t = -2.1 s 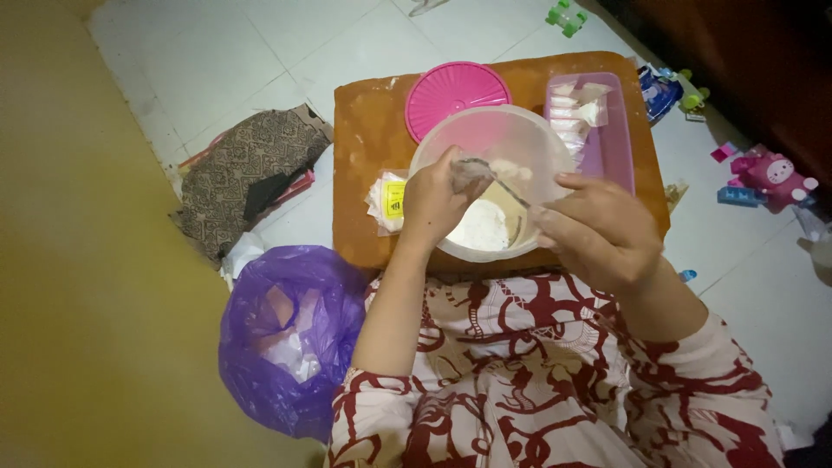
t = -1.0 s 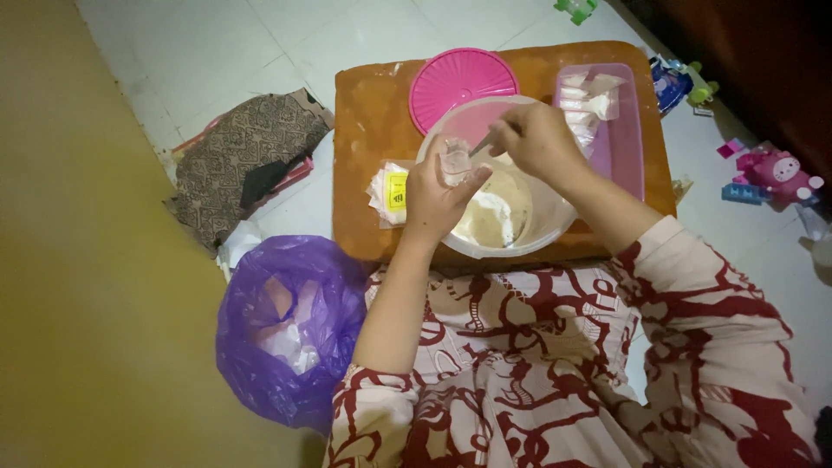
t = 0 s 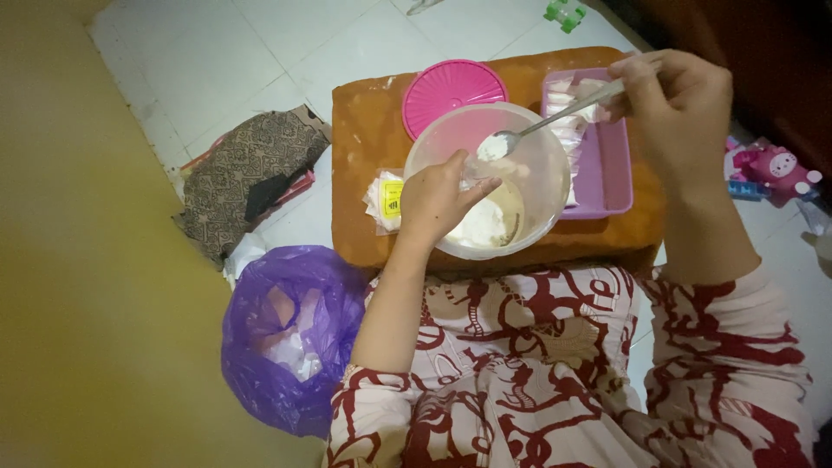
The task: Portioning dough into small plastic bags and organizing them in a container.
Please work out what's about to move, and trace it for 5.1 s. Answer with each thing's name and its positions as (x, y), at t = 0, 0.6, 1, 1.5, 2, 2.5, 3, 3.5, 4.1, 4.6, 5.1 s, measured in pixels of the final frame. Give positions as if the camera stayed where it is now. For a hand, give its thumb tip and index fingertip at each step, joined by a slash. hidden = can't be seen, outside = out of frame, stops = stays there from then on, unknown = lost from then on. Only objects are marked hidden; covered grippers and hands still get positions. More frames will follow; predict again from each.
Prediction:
metal spoon: (562, 114) (503, 186) (553, 126) (481, 145) (472, 144) (496, 131) (570, 109) (542, 128) (501, 186) (523, 135) (469, 148)
small clear plastic bag: (478, 173) (468, 172) (445, 164) (435, 153) (440, 154) (448, 157) (476, 171) (475, 171) (461, 172) (444, 162) (446, 165)
left hand: (496, 183)/(465, 160) (495, 179)/(463, 168) (471, 151)/(455, 160) (462, 148)/(454, 149) (469, 150)/(455, 152) (476, 159)/(456, 156) (490, 180)/(461, 164) (492, 183)/(468, 162) (485, 176)/(459, 164) (465, 154)/(456, 163) (485, 170)/(456, 165)
right hand: (629, 69)/(616, 74) (523, 193)/(521, 193) (613, 139)/(605, 135) (489, 124)/(491, 130) (477, 132)/(477, 137) (524, 97)/(520, 107) (638, 60)/(626, 67) (591, 85)/(580, 91) (539, 204)/(532, 201) (533, 116)/(533, 111) (473, 139)/(473, 141)

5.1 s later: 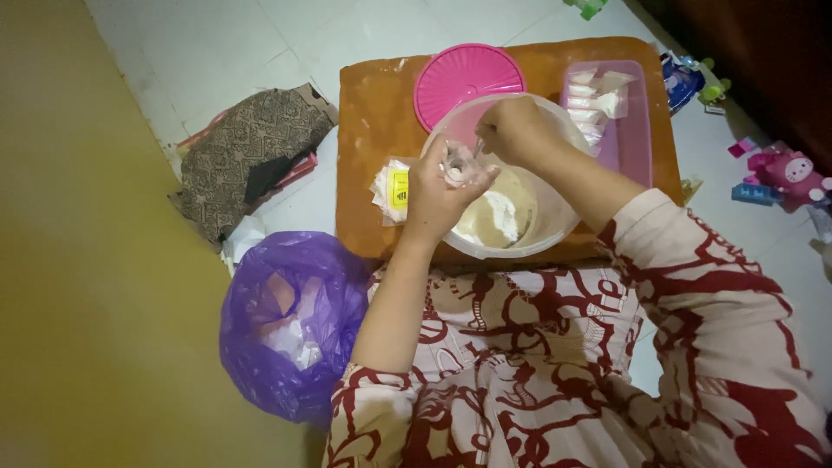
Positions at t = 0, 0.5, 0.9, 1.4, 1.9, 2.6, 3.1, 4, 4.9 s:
metal spoon: (480, 146) (493, 132) (569, 103) (563, 115) (513, 172) (524, 140) (542, 127) (578, 100) (506, 174)
small clear plastic bag: (459, 165) (462, 160) (480, 161) (484, 162) (477, 160) (452, 157) (450, 161) (469, 162) (469, 166)
left hand: (499, 171)/(469, 165) (491, 172)/(470, 150) (493, 175)/(479, 141) (493, 183)/(480, 138) (499, 180)/(477, 132) (478, 154)/(465, 139) (484, 153)/(469, 152) (496, 167)/(459, 129) (504, 173)/(454, 127)
right hand: (484, 137)/(484, 138) (509, 100)/(507, 110) (634, 56)/(624, 63) (630, 61)/(621, 71) (538, 166)/(539, 165) (535, 128)/(535, 123) (482, 156)/(482, 149) (649, 54)/(642, 59) (526, 165)/(521, 173)

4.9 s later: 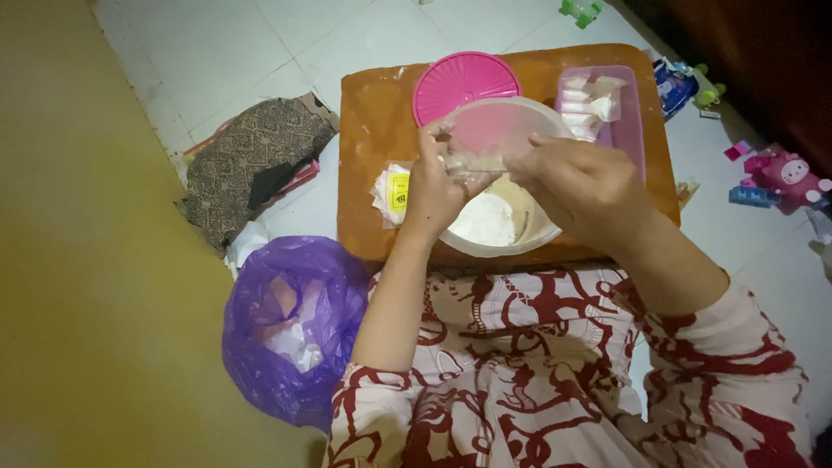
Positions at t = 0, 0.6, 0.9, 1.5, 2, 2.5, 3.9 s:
metal spoon: (499, 170) (540, 124) (551, 143) (485, 196) (499, 182) (501, 163) (563, 138)
left hand: (500, 172)/(450, 128) (476, 159)/(460, 135) (474, 170)/(425, 114) (477, 176)/(437, 122) (479, 167)/(467, 142) (491, 164)/(461, 142) (489, 173)/(461, 139)
right hand: (519, 162)/(514, 169) (606, 129)/(603, 136) (581, 129)/(584, 119) (483, 165)/(477, 161) (501, 142)/(501, 150) (513, 134)/(514, 124) (603, 127)/(595, 113)

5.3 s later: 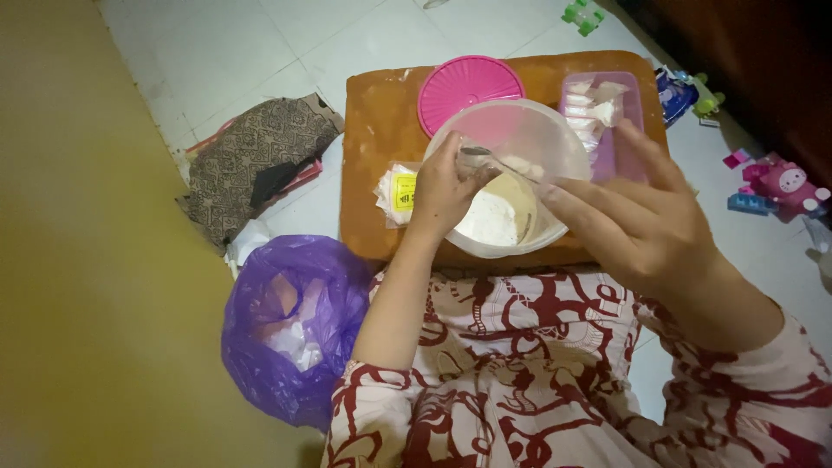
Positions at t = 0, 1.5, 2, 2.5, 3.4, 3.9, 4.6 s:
metal spoon: (517, 173) (566, 122) (584, 111) (534, 145) (537, 169) (516, 213) (526, 214)
small clear plastic bag: (474, 161) (469, 155) (481, 162) (482, 161) (469, 157) (468, 152) (494, 155)
left hand: (501, 170)/(475, 150) (498, 166)/(473, 145) (505, 175)/(477, 147) (508, 173)/(476, 153) (506, 157)/(466, 154) (504, 155)/(463, 152) (501, 187)/(485, 153)
right hand: (554, 202)/(551, 194) (616, 103)/(607, 92) (660, 81)/(650, 73) (571, 134)/(563, 129) (557, 143)/(560, 142) (537, 199)/(536, 199) (516, 145)/(518, 149)

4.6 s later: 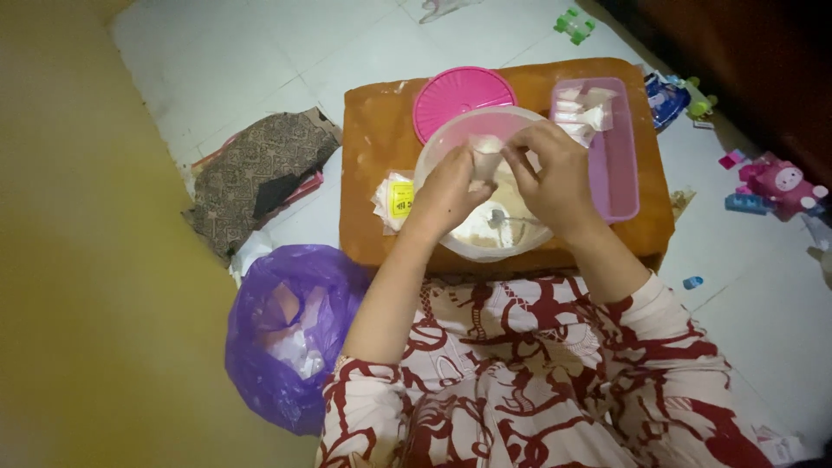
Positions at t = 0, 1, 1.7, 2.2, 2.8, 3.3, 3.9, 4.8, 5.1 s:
small clear plastic bag: (485, 159) (492, 167) (495, 162) (497, 164) (500, 163) (497, 159) (498, 164) (493, 164) (493, 181)
left hand: (493, 190)/(477, 158) (484, 152)/(479, 155) (487, 151)/(484, 155) (499, 152)/(491, 159) (495, 162)/(492, 142) (491, 171)/(486, 154) (490, 162)/(481, 150) (494, 162)/(479, 141) (493, 161)/(477, 139)
right hand: (505, 148)/(507, 152) (514, 162)/(513, 162) (512, 167)/(517, 160) (517, 165)/(516, 152) (517, 164)/(520, 158) (505, 169)/(508, 157) (518, 163)/(514, 153) (509, 163)/(506, 153) (508, 161)/(511, 160)

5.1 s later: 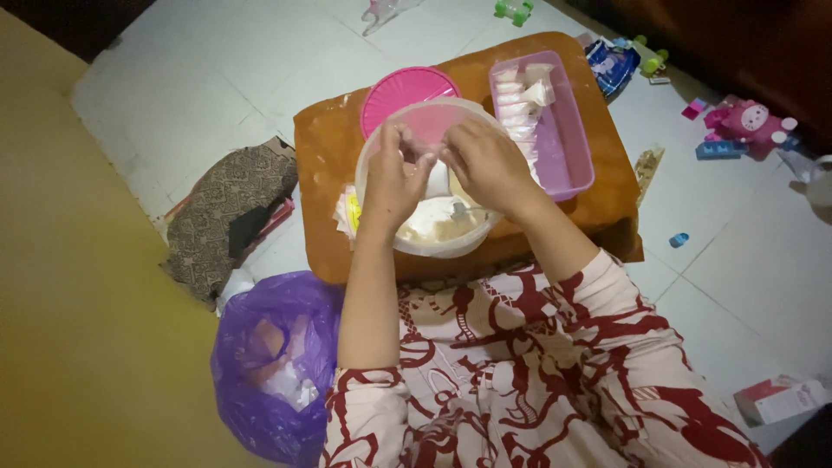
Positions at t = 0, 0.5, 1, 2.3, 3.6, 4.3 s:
small clear plastic bag: (437, 174) (552, 140) (528, 170) hidden hidden hidden
small clear plastic bag: hidden hidden hidden (329, 219) (397, 155) (423, 151)
left hand: (432, 154)/(411, 135) (424, 148)/(403, 131) (423, 148)/(401, 132) (316, 219)/(312, 210) (381, 154)/(371, 146) (404, 145)/(399, 109)
right hand: (447, 152)/(451, 150) (572, 136)/(567, 135) (532, 168)/(537, 168) (423, 193)/(427, 185) (428, 162)/(426, 136) (445, 147)/(445, 141)

